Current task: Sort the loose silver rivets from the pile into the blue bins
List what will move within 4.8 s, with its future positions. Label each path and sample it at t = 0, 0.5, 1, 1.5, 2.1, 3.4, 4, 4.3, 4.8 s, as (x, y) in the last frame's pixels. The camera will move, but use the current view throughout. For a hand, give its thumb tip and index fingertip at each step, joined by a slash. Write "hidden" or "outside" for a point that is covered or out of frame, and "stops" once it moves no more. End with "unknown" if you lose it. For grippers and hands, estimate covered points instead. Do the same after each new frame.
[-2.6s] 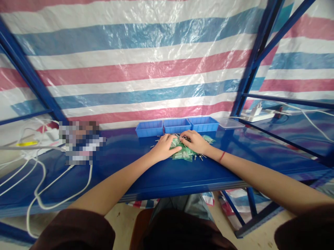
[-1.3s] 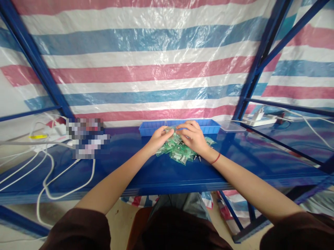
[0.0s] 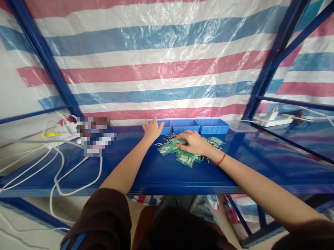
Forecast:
small green plastic packet: (180, 142) (182, 128) (182, 128) (185, 129) (170, 119) hidden hidden hidden hidden
left hand: (163, 123)/(158, 119) (185, 131)/(184, 131) (178, 120)/(184, 124) (184, 130)/(183, 130) (166, 121)/(165, 118) (185, 135)/(183, 131) (183, 128)/(182, 131) (184, 131)/(186, 127) (184, 131)/(185, 128)
right hand: (178, 146)/(176, 140) (185, 128)/(186, 126) (190, 130)/(186, 130) (190, 124)/(185, 128) (184, 132)/(186, 123) (185, 132)/(184, 132) (192, 128)/(187, 124) (189, 125)/(185, 128) (186, 132)/(186, 123)

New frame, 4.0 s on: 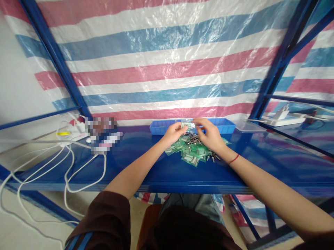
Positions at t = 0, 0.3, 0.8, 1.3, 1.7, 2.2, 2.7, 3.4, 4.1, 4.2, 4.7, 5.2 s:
small green plastic packet: (190, 159) (190, 159) (190, 159) (190, 159) (191, 153) (190, 137) (194, 127) (189, 125) (183, 122) (175, 118) hidden hidden
small green plastic packet: hidden hidden hidden hidden hidden hidden hidden hidden (177, 146) (177, 146) (179, 150) (192, 125)
left hand: (188, 127)/(187, 130) (189, 130)/(191, 127) (189, 130)/(190, 127) (167, 124)/(164, 126) (178, 126)/(176, 126) (191, 127)/(192, 133) (192, 128)/(192, 130) (190, 127)/(189, 126) (181, 122)/(182, 122) (173, 118)/(174, 119) (177, 123)/(175, 124) (192, 129)/(192, 129)
right hand: (198, 127)/(192, 123) (194, 125)/(190, 127) (191, 131)/(191, 123) (192, 147)/(195, 148) (193, 159)/(191, 155) (194, 136)/(192, 135) (193, 131)/(196, 131) (198, 121)/(192, 128) (193, 131)/(193, 123) (192, 134)/(190, 128) (180, 154)/(176, 149) (193, 127)/(191, 130)

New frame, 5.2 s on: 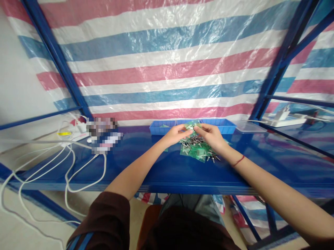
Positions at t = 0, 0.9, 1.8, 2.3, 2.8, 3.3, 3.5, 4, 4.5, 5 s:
small green plastic packet: (192, 126) (192, 126) (164, 124) hidden hidden hidden hidden hidden hidden hidden
small green plastic packet: (165, 149) (165, 149) (165, 149) (165, 146) (186, 126) (185, 124) (188, 123) (179, 121) (187, 128) (165, 123)
left hand: (192, 130)/(192, 130) (184, 123)/(186, 124) (162, 121)/(160, 119) (167, 124)/(166, 125) (188, 127)/(188, 130) (181, 118)/(185, 124) (174, 115)/(187, 128) (180, 120)/(180, 121) (185, 128)/(190, 126) (163, 120)/(164, 119)
right hand: (194, 127)/(192, 130) (196, 128)/(196, 127) (166, 157)/(162, 148) (170, 152)/(170, 151) (193, 126)/(189, 126) (187, 124)/(189, 124) (192, 125)/(188, 124) (187, 126)/(187, 121) (188, 126)/(190, 125) (186, 153)/(183, 143)

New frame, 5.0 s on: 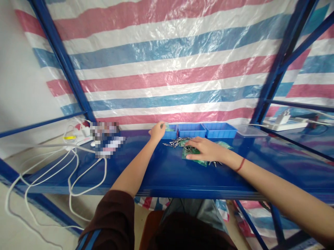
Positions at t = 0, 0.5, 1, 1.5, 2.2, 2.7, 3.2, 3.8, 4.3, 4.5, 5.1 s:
small green plastic packet: (188, 153) (190, 153) (190, 143) (191, 137) (187, 129) (193, 133) (173, 124) hidden hidden hidden hidden
small green plastic packet: hidden hidden hidden (203, 159) (203, 159) (203, 159) (203, 159) (201, 157) (196, 137) (195, 134) (186, 137)
left hand: (165, 124)/(166, 123) (172, 127)/(170, 127) (190, 132)/(191, 137) (194, 135)/(191, 137) (191, 131)/(190, 134) (187, 134)/(194, 128) (171, 124)/(167, 119) (166, 128)/(164, 127) (199, 140)/(198, 141) (195, 139)/(193, 140) (187, 130)/(186, 130)
right hand: (188, 157)/(185, 147) (190, 159)/(192, 155) (194, 142)/(195, 146) (192, 140)/(193, 139) (197, 138)/(193, 135) (196, 135)/(197, 131) (198, 137)/(197, 137) (203, 162)/(195, 158) (199, 135)/(202, 133) (196, 139)/(196, 137) (191, 133)/(187, 135)

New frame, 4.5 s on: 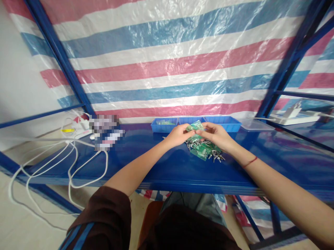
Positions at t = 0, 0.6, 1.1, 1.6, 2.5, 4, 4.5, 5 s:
small green plastic packet: (195, 127) (186, 130) (167, 123) hidden hidden hidden hidden hidden
small green plastic packet: (201, 151) (201, 151) (201, 151) (200, 150) (195, 141) (194, 125) (168, 121) hidden
left hand: (196, 133)/(193, 134) (187, 123)/(186, 124) (163, 117)/(163, 117) (174, 124)/(173, 120) (197, 134)/(197, 134) (190, 130)/(193, 129) (165, 116)/(165, 114) (171, 123)/(171, 122)
right hand: (196, 133)/(196, 130) (191, 126)/(187, 128) (197, 124)/(194, 119) (197, 145)/(196, 144) (197, 132)/(199, 134) (195, 126)/(197, 123) (191, 130)/(190, 122) (195, 151)/(197, 147)

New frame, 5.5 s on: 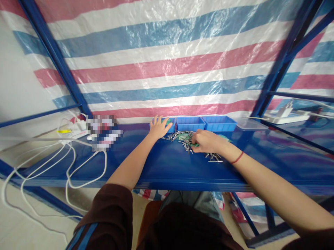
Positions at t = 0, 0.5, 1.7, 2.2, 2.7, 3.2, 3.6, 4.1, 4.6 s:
small green plastic packet: (195, 145) (191, 137) (188, 128) (164, 121) hidden hidden hidden hidden hidden
small green plastic packet: (183, 136) (183, 136) (183, 136) (183, 136) (183, 136) (182, 136) (183, 129) (186, 125) (188, 128)
left hand: (171, 124)/(169, 119) (190, 130)/(191, 130) (187, 121)/(190, 126) (160, 117)/(160, 115) (165, 122)/(166, 120) (178, 127)/(177, 125) (183, 127)/(184, 126) (188, 127)/(186, 128) (186, 120)/(189, 128)
right hand: (193, 148)/(197, 148) (194, 141)/(195, 142) (193, 128)/(190, 127) (193, 129)/(189, 120) (202, 133)/(201, 136) (181, 138)/(182, 136) (187, 127)/(185, 128) (186, 128)/(189, 125) (191, 126)/(189, 127)

